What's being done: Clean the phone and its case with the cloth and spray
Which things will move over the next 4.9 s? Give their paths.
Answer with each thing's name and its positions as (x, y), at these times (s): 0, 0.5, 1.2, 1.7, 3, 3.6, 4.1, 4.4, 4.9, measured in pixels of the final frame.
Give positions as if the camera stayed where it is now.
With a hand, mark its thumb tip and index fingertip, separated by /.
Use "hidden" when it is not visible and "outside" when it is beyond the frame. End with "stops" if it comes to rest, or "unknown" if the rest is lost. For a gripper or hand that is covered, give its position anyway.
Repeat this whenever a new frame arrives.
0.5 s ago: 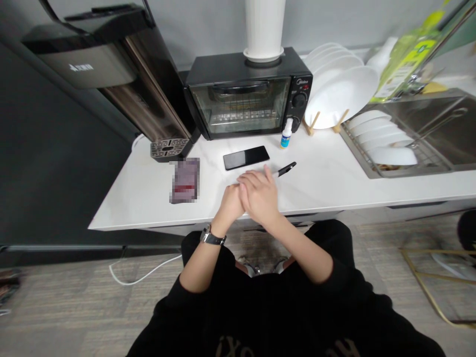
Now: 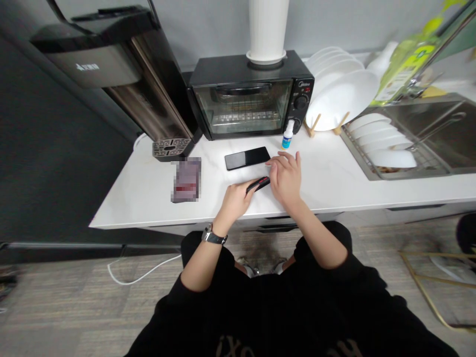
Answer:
dark gray phone case with camera cutout: (264, 181) (265, 181) (267, 180) (281, 174) (254, 201) (261, 187) stops
small light gray cleaning cloth: (275, 171) (274, 167) (281, 168) (275, 177) (272, 182) (283, 176) stops
left hand: (255, 186)/(261, 183) (256, 186)/(261, 182) (256, 186)/(262, 183) (252, 189)/(255, 192) (262, 195)/(261, 186) (259, 189)/(252, 184) (257, 190)/(254, 185) stops
right hand: (273, 164)/(264, 167) (277, 162)/(272, 166) (280, 164)/(273, 167) (242, 190)/(240, 181) (275, 178)/(276, 188) (282, 167)/(286, 181) (283, 168)/(285, 178) (281, 170)/(279, 173) (283, 169)/(279, 172)

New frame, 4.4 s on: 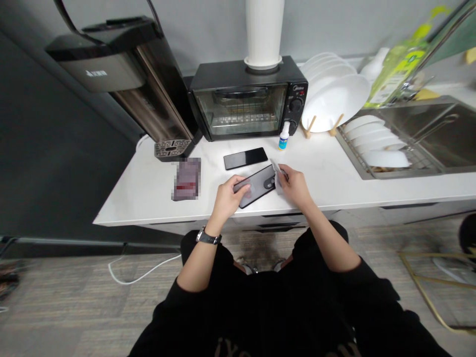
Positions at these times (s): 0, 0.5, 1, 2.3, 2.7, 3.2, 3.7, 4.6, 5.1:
dark gray phone case with camera cutout: (257, 185) (256, 186) (256, 187) (256, 188) (256, 187) (261, 182) (277, 177) (278, 180) (282, 174)
small light gray cleaning cloth: (277, 176) (279, 175) (279, 174) (281, 180) (281, 181) (293, 167) (240, 192) (235, 201) (243, 195)
left hand: (251, 185)/(248, 183) (251, 186)/(248, 183) (252, 187)/(249, 184) (251, 188)/(249, 183) (251, 187)/(249, 180) (252, 187)/(252, 182) (253, 192)/(253, 193) (250, 196)/(250, 202) (250, 192)/(251, 198)
right hand: (277, 169)/(275, 172) (278, 168)/(276, 171) (278, 169)/(276, 175) (279, 168)/(282, 180) (280, 168)/(284, 182) (299, 162)/(288, 169) (246, 194)/(240, 183) (238, 195)/(231, 185) (247, 185)/(242, 183)

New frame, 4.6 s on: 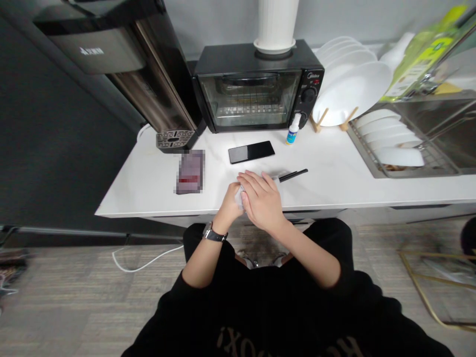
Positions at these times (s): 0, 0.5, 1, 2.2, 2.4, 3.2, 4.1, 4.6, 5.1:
dark gray phone case with camera cutout: (286, 177) (291, 170) (295, 167) (292, 168) (283, 170) (266, 181) (282, 173) (288, 171) (283, 184)
small light gray cleaning cloth: (241, 196) (249, 190) (255, 184) (249, 187) (240, 190) (268, 171) (239, 188) (242, 190) (317, 168)
left hand: (256, 192)/(256, 198) (256, 188)/(257, 194) (255, 187)/(258, 191) (255, 189)/(254, 196) (252, 189)/(251, 195) (261, 183)/(260, 188) (253, 188)/(250, 194) (257, 188)/(253, 195) (270, 197)/(276, 186)
right hand: (245, 191)/(237, 180) (254, 180)/(248, 178) (262, 174)/(255, 175) (255, 176)/(248, 174) (241, 182)/(239, 177) (279, 158)/(271, 161) (239, 180)/(239, 181) (249, 176)/(247, 177) (328, 157)/(318, 170)

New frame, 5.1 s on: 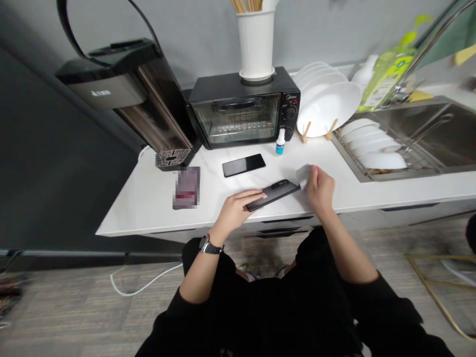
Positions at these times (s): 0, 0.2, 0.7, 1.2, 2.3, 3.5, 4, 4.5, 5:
dark gray phone case with camera cutout: (272, 193) (273, 196) (266, 195) (269, 194) (275, 190) (268, 194) (270, 193) (282, 187) (278, 190)
small light gray cleaning cloth: (303, 177) (307, 172) (273, 187) (287, 186) (262, 194) (280, 180) (282, 184) (261, 196) (263, 196)
left hand: (261, 207)/(266, 196) (268, 228)/(270, 200) (259, 210)/(249, 177) (263, 214)/(254, 180) (252, 209)/(250, 181) (263, 213)/(252, 179) stops
right hand: (312, 166)/(305, 178) (304, 171)/(306, 166) (258, 206)/(261, 185) (277, 203)/(273, 186) (241, 216)/(246, 190) (261, 196)/(278, 173) (273, 202)/(287, 174) (258, 213)/(263, 182) (251, 222)/(257, 192)

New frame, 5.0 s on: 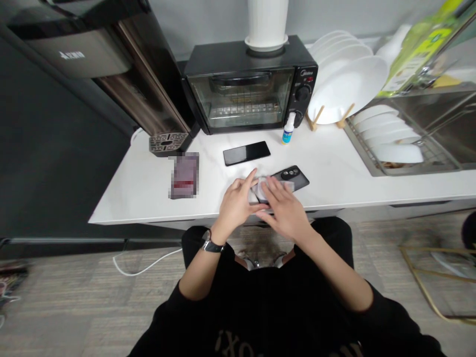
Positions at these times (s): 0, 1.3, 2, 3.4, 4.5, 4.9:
dark gray phone case with camera cutout: (284, 182) (274, 189) (275, 186) (281, 183) (277, 185) (281, 182)
small light gray cleaning cloth: (268, 188) (276, 178) (288, 169) (268, 180) (285, 171) (258, 188)
right hand: (254, 216)/(261, 184) (277, 194)/(277, 175) (272, 193)/(286, 166) (263, 209)/(269, 177) (274, 197)/(278, 170) (253, 220)/(252, 190)

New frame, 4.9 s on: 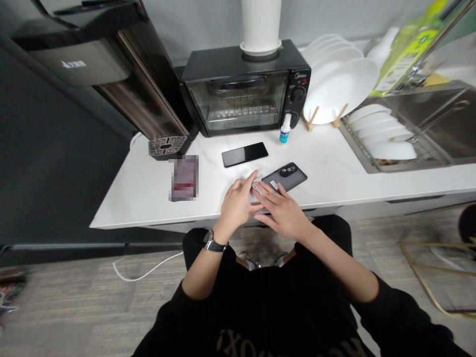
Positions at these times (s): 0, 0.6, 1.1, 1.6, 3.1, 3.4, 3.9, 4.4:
small light gray cleaning cloth: (257, 187) (269, 183) (268, 182) (267, 182) (267, 182) (269, 180) (272, 182) (263, 184)
right hand: (253, 219)/(251, 190) (266, 210)/(265, 182) (262, 209)/(263, 181) (262, 211)/(262, 183) (268, 210)/(266, 185) (264, 214)/(265, 184) (266, 216)/(268, 185) (257, 213)/(256, 186)

